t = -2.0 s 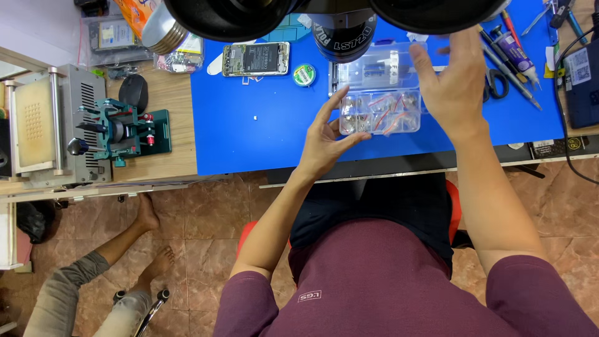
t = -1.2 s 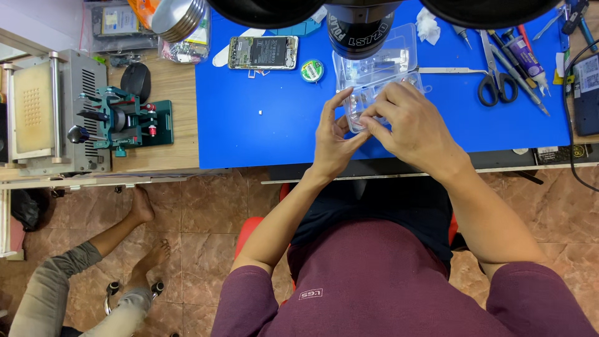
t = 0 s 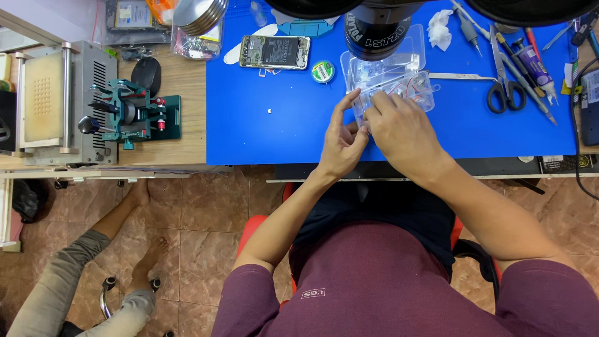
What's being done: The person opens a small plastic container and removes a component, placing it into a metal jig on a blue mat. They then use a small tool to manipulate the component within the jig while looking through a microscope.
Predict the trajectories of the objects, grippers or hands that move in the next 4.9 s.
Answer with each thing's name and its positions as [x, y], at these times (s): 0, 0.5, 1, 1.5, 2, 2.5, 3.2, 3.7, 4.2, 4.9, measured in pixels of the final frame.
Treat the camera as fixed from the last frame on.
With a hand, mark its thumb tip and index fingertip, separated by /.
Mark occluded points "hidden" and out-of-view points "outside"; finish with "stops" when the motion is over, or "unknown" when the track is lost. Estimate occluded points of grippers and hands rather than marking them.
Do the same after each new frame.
clear plastic compartment box: [388, 84] [388, 82] [389, 84] [386, 82] [383, 80] [382, 81] [377, 79] [368, 87] [350, 78] [353, 80]
left hand: [364, 132]/[355, 95] [364, 131]/[355, 93] [364, 133]/[356, 96] [360, 130]/[352, 94] [357, 128]/[350, 93] [355, 127]/[347, 91] [349, 122]/[339, 92] [350, 124]/[339, 90] [349, 115]/[319, 87] [333, 107]/[319, 76]
right hand: [374, 120]/[378, 128] [369, 117]/[377, 128] [375, 120]/[379, 128] [369, 117]/[380, 128] [361, 119]/[374, 124] [364, 119]/[369, 125] [364, 118]/[375, 122] [389, 87]/[391, 95] [420, 92]/[421, 97] [424, 78]/[415, 66]

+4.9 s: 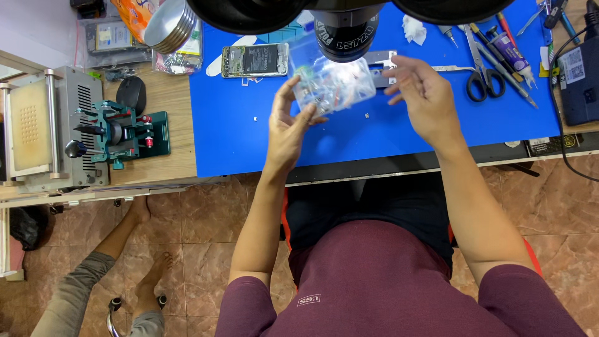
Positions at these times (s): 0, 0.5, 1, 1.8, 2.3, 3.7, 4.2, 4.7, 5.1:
clear plastic compartment box: [332, 82] [363, 93] [369, 102] [365, 105] [359, 106] [296, 88] [201, 108] [203, 112] [203, 112]
tiny metal component: [367, 115] hidden hidden hidden hidden hidden [366, 114] [361, 89] hidden
left hand: [315, 110]/[299, 82] [335, 116]/[332, 88] [326, 112]/[332, 88] [341, 139]/[327, 84] [333, 118]/[324, 86] [292, 104]/[266, 86] [201, 121]/[177, 125] [275, 108]/[280, 98] [334, 112]/[338, 102]
right hand: [400, 75]/[391, 64] [400, 77]/[397, 58] [387, 102]/[393, 79] [377, 125]/[383, 79] [370, 123]/[373, 82] [371, 124]/[386, 54] [372, 120]/[371, 115] [365, 94]/[368, 94] [344, 71]/[360, 78]

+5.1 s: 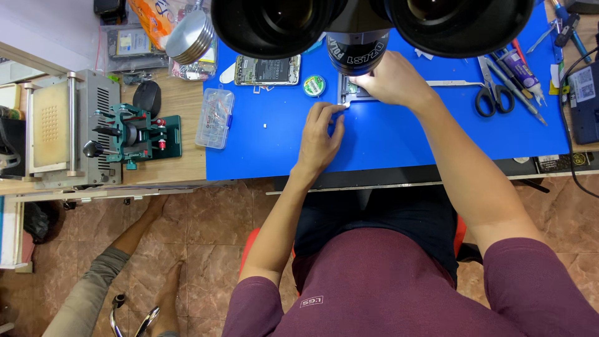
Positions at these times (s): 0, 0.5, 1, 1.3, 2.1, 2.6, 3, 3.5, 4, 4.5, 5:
metal circuit board jig: [360, 89] [360, 89] [360, 89] [360, 89] [366, 83] [376, 102] [381, 102] stops
left hand: [342, 121]/[346, 111] [343, 121]/[345, 110] [343, 122]/[345, 110] [343, 122]/[345, 110] [342, 123]/[340, 106] [348, 129]/[339, 104] [357, 122]/[356, 95] stops
right hand: [353, 82]/[368, 89] [349, 80]/[355, 78] [345, 74]/[362, 76] [345, 74]/[361, 76] [375, 99]/[382, 57] [384, 134]/[388, 90] [426, 112]/[423, 97] [418, 108]/[420, 94] [421, 102]/[420, 93] stops

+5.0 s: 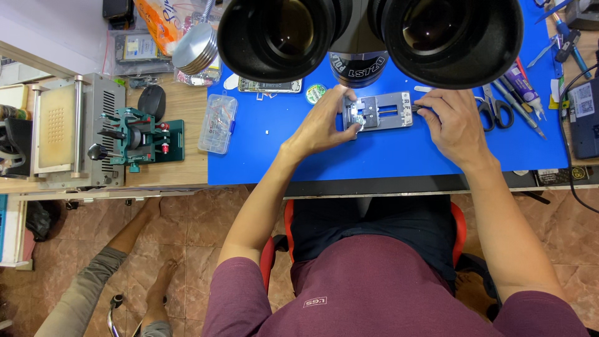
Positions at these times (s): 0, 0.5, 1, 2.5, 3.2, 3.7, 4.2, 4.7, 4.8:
left hand: [358, 133]/[354, 107] [357, 131]/[353, 107] [356, 133]/[353, 108] [357, 127]/[349, 100] [357, 114]/[357, 96] [357, 117]/[357, 97] [355, 120]/[347, 97] [361, 123]/[355, 98] [360, 122]/[351, 97]
right hand: [421, 113]/[420, 106] [421, 113]/[420, 106] [421, 114]/[421, 105] [385, 135]/[404, 98] [384, 133]/[402, 105] [383, 134]/[401, 97] [384, 134]/[399, 96] [383, 133]/[398, 102] [384, 134]/[398, 102]

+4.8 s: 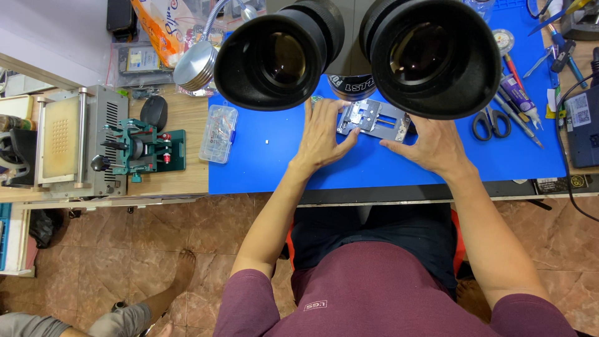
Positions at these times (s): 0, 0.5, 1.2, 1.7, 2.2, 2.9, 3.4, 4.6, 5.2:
left hand: [359, 133]/[349, 109] [342, 117]/[343, 114] [349, 122]/[345, 120] [343, 120]/[344, 117] [351, 126]/[355, 109] [352, 128]/[352, 119] [352, 130]/[351, 118] [347, 127]/[345, 101] [351, 130]/[358, 115]
right hand: [382, 145]/[396, 113] [386, 144]/[397, 109] [390, 144]/[397, 113] [385, 142]/[397, 106] [387, 144]/[399, 111] [398, 133]/[402, 99] [400, 133]/[400, 100] [398, 136]/[404, 102] [396, 137]/[404, 100]

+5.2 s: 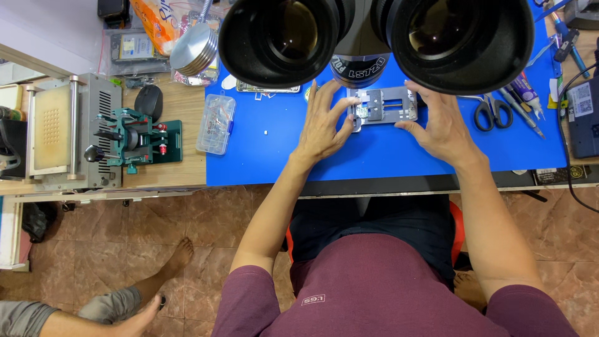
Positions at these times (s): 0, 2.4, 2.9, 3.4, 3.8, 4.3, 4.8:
left hand: [353, 120]/[360, 105] [299, 112]/[294, 104] stops

